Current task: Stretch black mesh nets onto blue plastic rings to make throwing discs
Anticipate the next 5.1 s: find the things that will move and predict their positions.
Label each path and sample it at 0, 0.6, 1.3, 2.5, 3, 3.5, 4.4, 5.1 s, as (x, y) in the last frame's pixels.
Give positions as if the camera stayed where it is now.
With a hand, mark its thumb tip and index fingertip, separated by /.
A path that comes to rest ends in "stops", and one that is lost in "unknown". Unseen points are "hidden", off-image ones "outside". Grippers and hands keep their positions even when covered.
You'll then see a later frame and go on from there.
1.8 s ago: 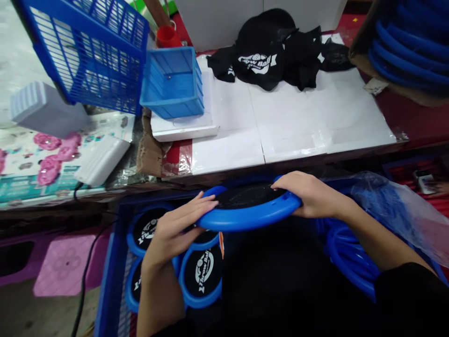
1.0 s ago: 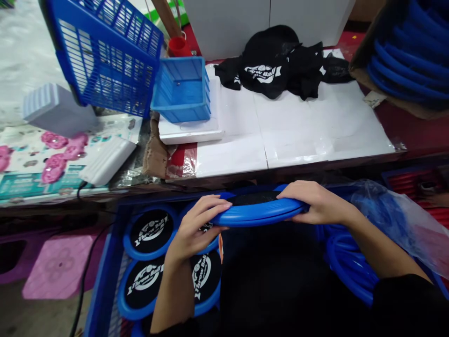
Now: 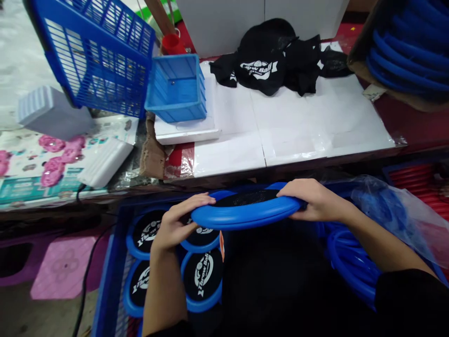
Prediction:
blue throwing disc with black mesh: (247, 207) (256, 212) (251, 223) (202, 241) (193, 217) (192, 204) (175, 200) (193, 192)
left hand: (207, 223)/(212, 204) (242, 229)/(248, 209) (230, 247)/(233, 218) (201, 271)/(172, 238) (223, 222)/(200, 201) (61, 207)/(119, 197) (15, 214)/(114, 188) outside/(125, 186)
right hand: (283, 211)/(275, 199) (277, 227)/(269, 204) (281, 232)/(262, 209) unknown

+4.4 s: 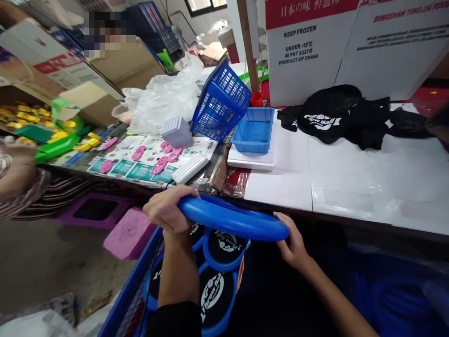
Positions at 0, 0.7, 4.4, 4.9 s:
blue throwing disc with black mesh: (233, 218) (247, 214) outside outside
left hand: (168, 203)/(202, 195) (160, 190)/(205, 194) outside unknown
right hand: (276, 236)/(277, 215) (285, 231)/(284, 218) (225, 272)/(219, 269) (227, 275)/(225, 269)

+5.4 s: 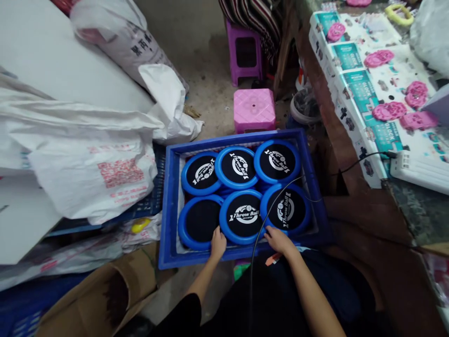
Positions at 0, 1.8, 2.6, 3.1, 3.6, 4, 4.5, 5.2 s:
left hand: (222, 233)/(222, 223) (375, 311)/(362, 294) outside outside outside outside unknown
right hand: (265, 234)/(264, 233) outside outside unknown

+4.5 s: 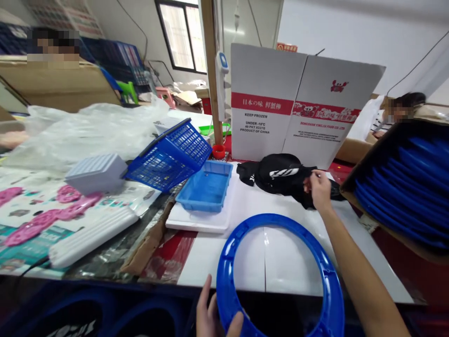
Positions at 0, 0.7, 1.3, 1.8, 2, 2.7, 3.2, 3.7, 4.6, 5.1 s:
blue plastic ring: (294, 268) (302, 252) (283, 246) (272, 266) (272, 266) (272, 266) (272, 266) (274, 258) stops
black mesh net with white logo: (288, 174) (320, 185) (349, 196) (331, 229) (317, 224) (273, 281) (270, 253) (277, 243) (273, 243) (273, 244)
right hand: (308, 175)/(305, 175) (339, 183)/(341, 185) (364, 182)/(360, 189) (352, 190)/(346, 199) (331, 190)/(322, 199) (300, 237)/(273, 230) (271, 224)/(273, 228) (283, 218)/(281, 217) (282, 208)/(282, 213) (283, 209)/(283, 214)

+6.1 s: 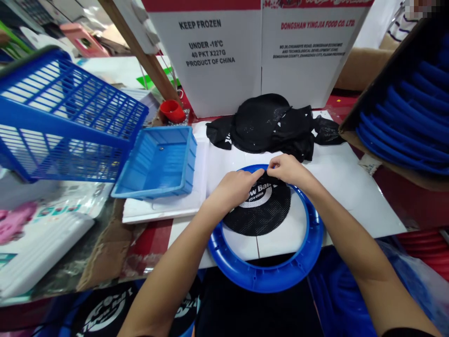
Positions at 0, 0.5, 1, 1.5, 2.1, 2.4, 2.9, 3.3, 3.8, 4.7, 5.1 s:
blue plastic ring: (265, 227) (262, 237) (263, 242) (266, 255) (265, 244) (266, 240) (266, 235) (266, 230) (273, 247) (273, 257) (274, 255)
black mesh net with white logo: (257, 203) (266, 204) (266, 214) (266, 225) (265, 226) (265, 225) (266, 221) (267, 220) (273, 226) (272, 240) (273, 237)
left hand: (243, 184)/(260, 174) (251, 213)/(259, 191) (268, 249)/(270, 254) (271, 262)/(274, 260) (269, 275)/(277, 277) (269, 274)/(277, 277) (269, 271)/(275, 273) (271, 275)/(276, 276) (256, 222)/(257, 206) (257, 207)/(256, 207) (255, 193)/(254, 193)
right hand: (269, 173)/(269, 176) (288, 173)/(284, 171) (275, 256)/(271, 245) (281, 262)/(273, 262) (283, 272)/(279, 277) (283, 272)/(280, 278) (285, 268)/(281, 276) (288, 276)/(282, 279) (276, 240)/(270, 236) (264, 199)/(264, 203) (264, 190)/(262, 189)

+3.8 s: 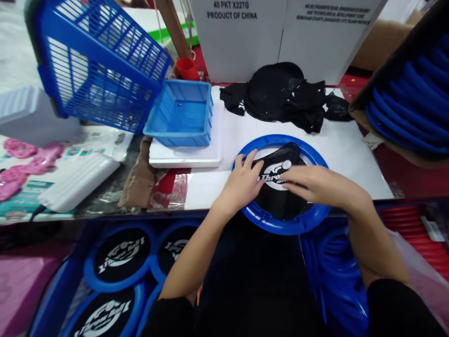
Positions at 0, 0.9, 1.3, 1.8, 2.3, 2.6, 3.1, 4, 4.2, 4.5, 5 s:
blue plastic ring: (282, 184) (277, 202) (278, 197) (276, 199) (276, 199) (276, 199) (276, 199) (285, 186) stops
black mesh net with white logo: (279, 180) (276, 192) (278, 189) (277, 188) (277, 189) (276, 188) (276, 187) (280, 177) (282, 179) stops
left hand: (263, 178)/(266, 165) (266, 165)/(265, 165) (265, 152)/(264, 151) (272, 153)/(271, 149) (269, 149)/(271, 148) (267, 149)/(270, 150) (266, 150)/(270, 152) (238, 171)/(239, 157) (241, 182)/(243, 172) (268, 151)/(269, 145) (258, 154)/(250, 147)
right hand: (282, 186)/(276, 185) (273, 159)/(271, 163) (274, 150)/(272, 149) (275, 144)/(271, 146) (274, 145)/(270, 147) (274, 144)/(271, 148) (274, 146)/(271, 148) (292, 149)/(296, 149) (291, 159)/(292, 153) (292, 159)/(294, 157) (290, 150)/(286, 151)

